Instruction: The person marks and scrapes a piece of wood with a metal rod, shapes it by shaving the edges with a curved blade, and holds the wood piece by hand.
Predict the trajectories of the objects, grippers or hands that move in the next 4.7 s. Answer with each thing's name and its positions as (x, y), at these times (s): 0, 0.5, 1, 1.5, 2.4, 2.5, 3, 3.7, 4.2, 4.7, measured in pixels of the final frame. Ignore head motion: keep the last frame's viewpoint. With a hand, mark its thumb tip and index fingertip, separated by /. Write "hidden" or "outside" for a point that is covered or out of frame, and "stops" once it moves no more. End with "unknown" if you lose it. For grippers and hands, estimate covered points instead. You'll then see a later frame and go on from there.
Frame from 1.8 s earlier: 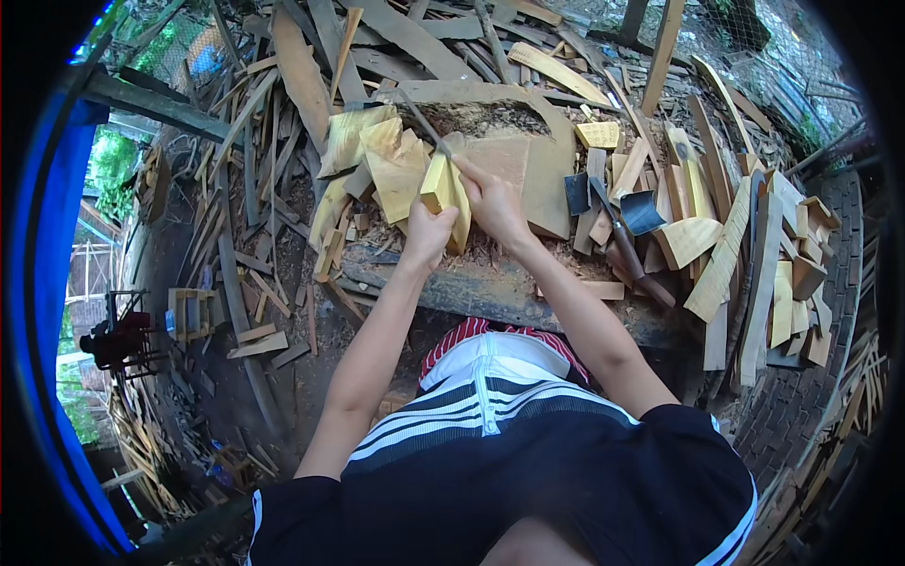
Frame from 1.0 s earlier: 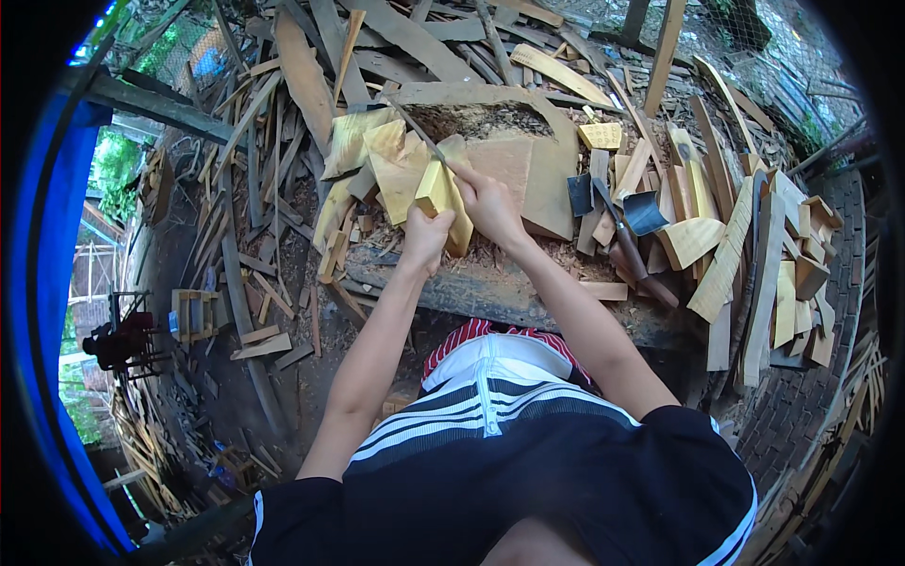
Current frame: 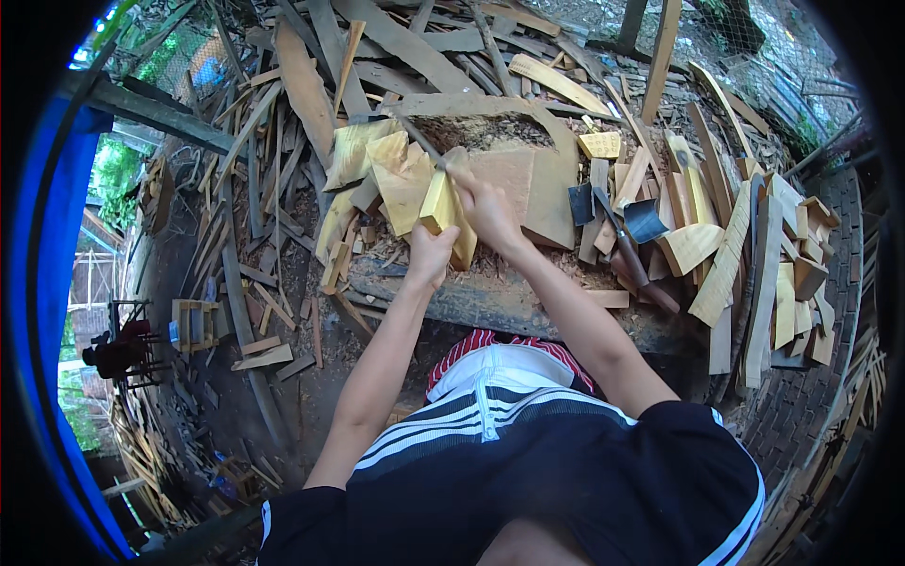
long thin metal blade: (423, 141) (413, 148) (421, 164) (441, 143) (417, 154) (416, 161) (418, 162) (424, 155) (435, 134) (420, 145)
left hand: (456, 227)/(451, 208) (451, 229)/(448, 211) (452, 225)/(447, 207) (454, 227)/(447, 206) (394, 173)/(428, 165) (389, 172)/(425, 164) (399, 175)/(421, 167) (405, 178)/(427, 169) (418, 172)/(434, 164) (407, 178)/(428, 167)
right hand: (461, 186)/(452, 169) (459, 198)/(446, 177) (463, 210)/(450, 187) (471, 175)/(464, 161) (454, 204)/(443, 178) (456, 210)/(444, 186) (456, 213)/(443, 189) (464, 211)/(453, 183) (472, 190)/(462, 169) (462, 191)/(450, 170)

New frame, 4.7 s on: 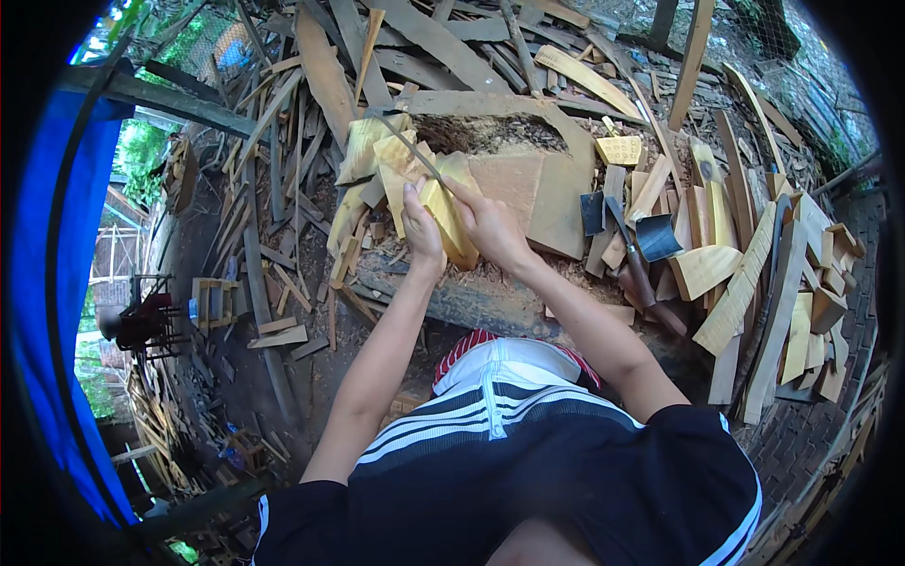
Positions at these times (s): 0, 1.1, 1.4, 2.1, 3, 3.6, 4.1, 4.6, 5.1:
yellow wood piece: (448, 209) (445, 202) (459, 213) (446, 215) (474, 203) (474, 207) (463, 202) (465, 211) (458, 212)
long thin metal blade: (416, 153) (402, 173) (453, 148) (445, 147) (460, 137) (456, 141) (406, 162) (459, 151) (407, 164)
left hand: (403, 186)/(428, 172) (388, 192)/(415, 177) (415, 196)/(431, 176) (423, 202)/(420, 184) (469, 199)/(472, 188) (466, 205)/(468, 204) (459, 208)/(462, 201) (462, 209)/(465, 194) (453, 215)/(454, 199)
right hand: (458, 201)/(446, 179) (448, 235)/(436, 210) (476, 184)/(471, 168) (490, 198)/(483, 181) (500, 186)/(488, 162) (497, 199)/(483, 173) (469, 228)/(453, 197) (494, 202)/(484, 176) (472, 226)/(457, 195)

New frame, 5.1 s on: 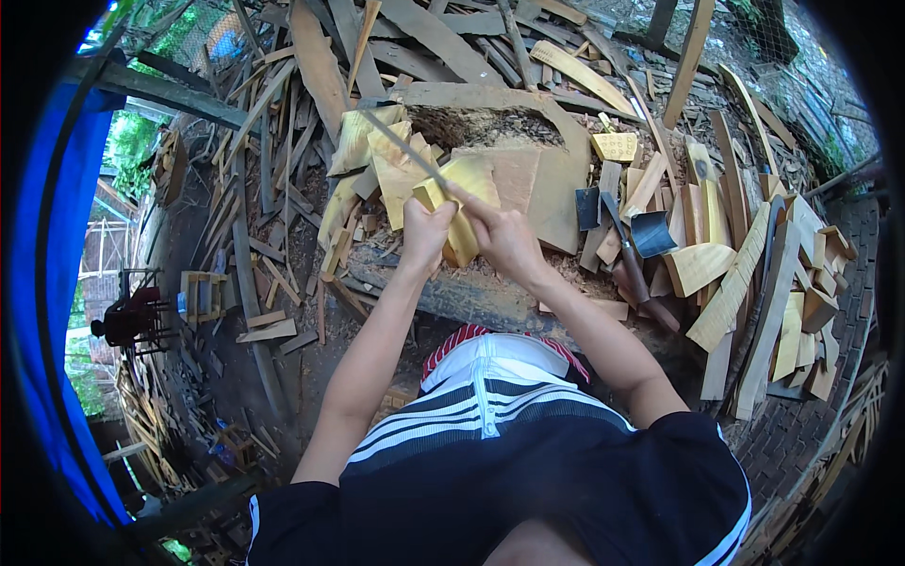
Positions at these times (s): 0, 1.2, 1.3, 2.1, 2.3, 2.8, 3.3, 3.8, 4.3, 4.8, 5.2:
yellow wood piece: (460, 202) (514, 186) (508, 180) (476, 210) (479, 210) (491, 203) (493, 199) (487, 202) stops
long thin metal blade: (410, 153) (594, 171) (586, 169) (489, 187) (503, 178) (520, 169) (517, 166) (512, 172) (513, 167) stops
left hand: (454, 206)/(456, 190) (516, 199)/(507, 151) (518, 231)/(520, 168) (473, 258)/(495, 237) (488, 255)/(505, 231) (500, 245)/(511, 219) (505, 238)/(510, 214) (506, 239)/(512, 215) (504, 242)/(512, 218) (492, 249)/(504, 224) (489, 253)/(502, 229)
right hand: (473, 217)/(459, 186) (542, 205)/(549, 225) (538, 206)/(545, 225) (531, 240)/(529, 218) (531, 238)/(526, 212) (532, 229)/(528, 206) (529, 231)/(526, 206) (531, 227)/(528, 205) (535, 220)/(529, 197) stops

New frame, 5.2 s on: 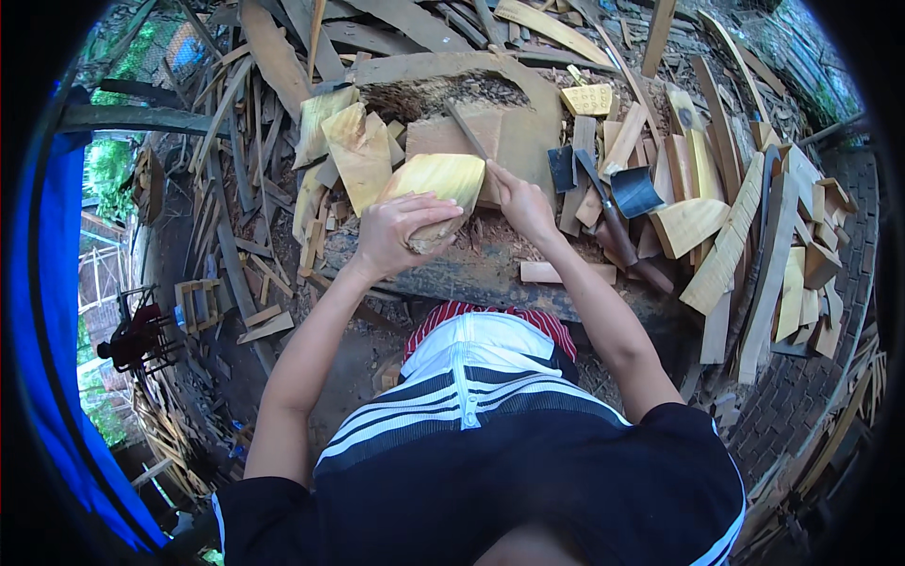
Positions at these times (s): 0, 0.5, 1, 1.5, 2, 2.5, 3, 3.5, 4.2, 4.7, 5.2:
yellow wood piece: (436, 188) (433, 188) (433, 191) (437, 191) (428, 175) (467, 166) (416, 167) (407, 164) (413, 165) stops
long thin metal blade: (470, 134) (458, 149) (461, 158) (473, 139) (520, 111) (521, 74) (418, 104) (330, 162) (344, 152) (330, 155) (367, 127)
left hand: (448, 235)/(457, 209) (446, 236)/(456, 211) (450, 236)/(459, 209) (452, 230)/(459, 206) (380, 175)/(385, 149) (420, 127)/(403, 127) (427, 174)/(415, 148) (408, 179)/(404, 167) (415, 184)/(405, 164) (419, 182)/(411, 171) (421, 184)/(413, 167)
right hand: (502, 188)/(490, 167) (501, 202)/(489, 179) (498, 216)/(489, 190) (497, 197)/(491, 175) (536, 154)/(511, 166) (485, 173)/(501, 170) (457, 166)/(441, 166) (419, 207)/(393, 181) (428, 199)/(405, 174) (423, 193)/(401, 166) (431, 178)/(412, 151)

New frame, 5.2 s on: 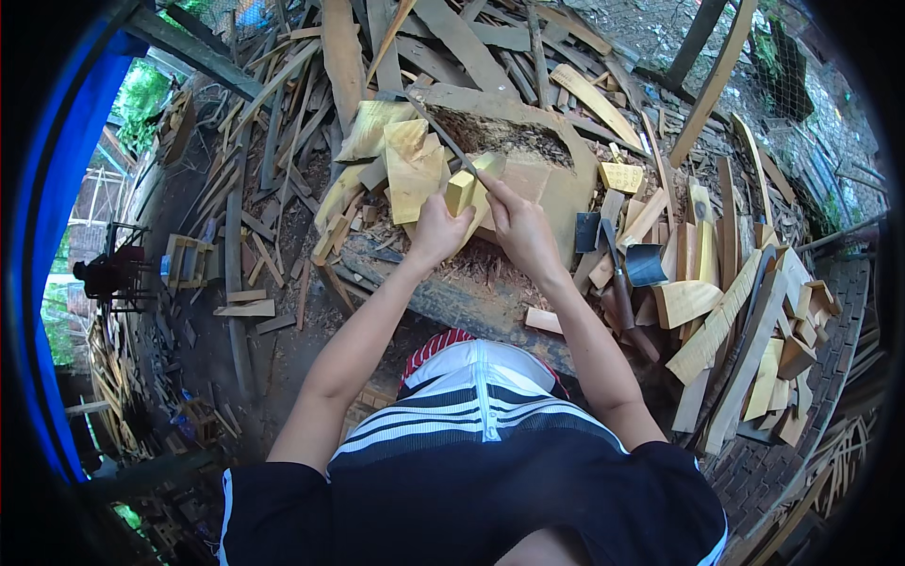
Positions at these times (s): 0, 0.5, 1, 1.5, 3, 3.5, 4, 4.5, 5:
long thin metal blade: (447, 140) (415, 153) (463, 144) (480, 145) (417, 155) (441, 147) (476, 137) (419, 143) (430, 145)
right hand: (489, 204)/(478, 175) (478, 222)/(464, 192) (501, 201)/(490, 177) (512, 188)/(505, 168) (475, 227)/(462, 195) (489, 215)/(477, 185) (500, 196)/(492, 169) (474, 211)/(461, 180) (478, 220)/(468, 194)

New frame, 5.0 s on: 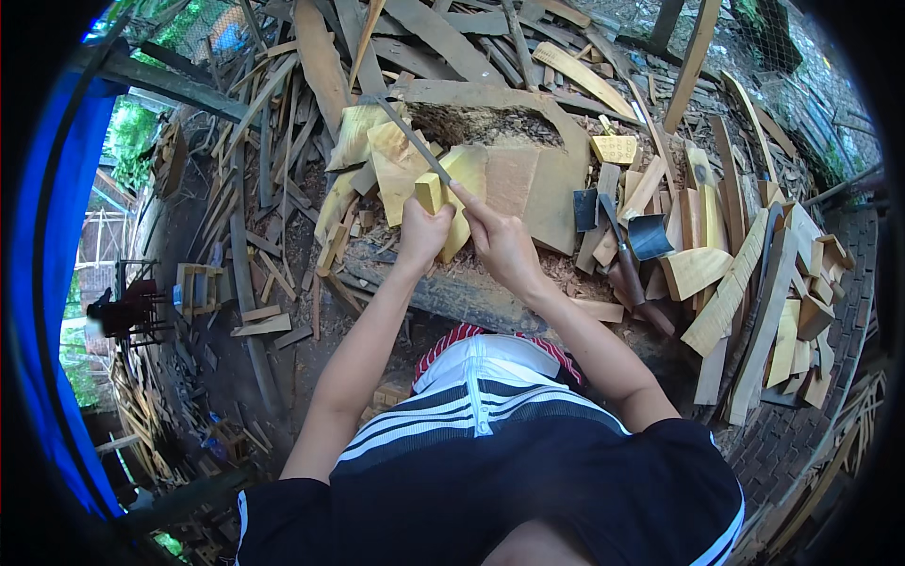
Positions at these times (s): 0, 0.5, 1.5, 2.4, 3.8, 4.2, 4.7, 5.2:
yellow wood piece: (454, 191) (459, 189) (459, 187) (460, 186) (444, 208) (455, 203) stops
long thin metal blade: (416, 141) (402, 143) (408, 150) (398, 156) (459, 162) (455, 157) (440, 161) (418, 146)
left hand: (453, 206)/(450, 192) (459, 204)/(456, 192) (453, 200)/(454, 186) (450, 206)/(447, 193) (409, 182)/(415, 173) (450, 201)/(425, 170) (442, 197)/(428, 171) (452, 204)/(435, 171)
right hand: (473, 211)/(461, 185) (470, 206)/(451, 179) (466, 225)/(450, 192) (471, 209)/(453, 180) (497, 213)/(488, 194) (480, 214)/(475, 195) (469, 208)/(461, 189) (465, 202)/(455, 181)

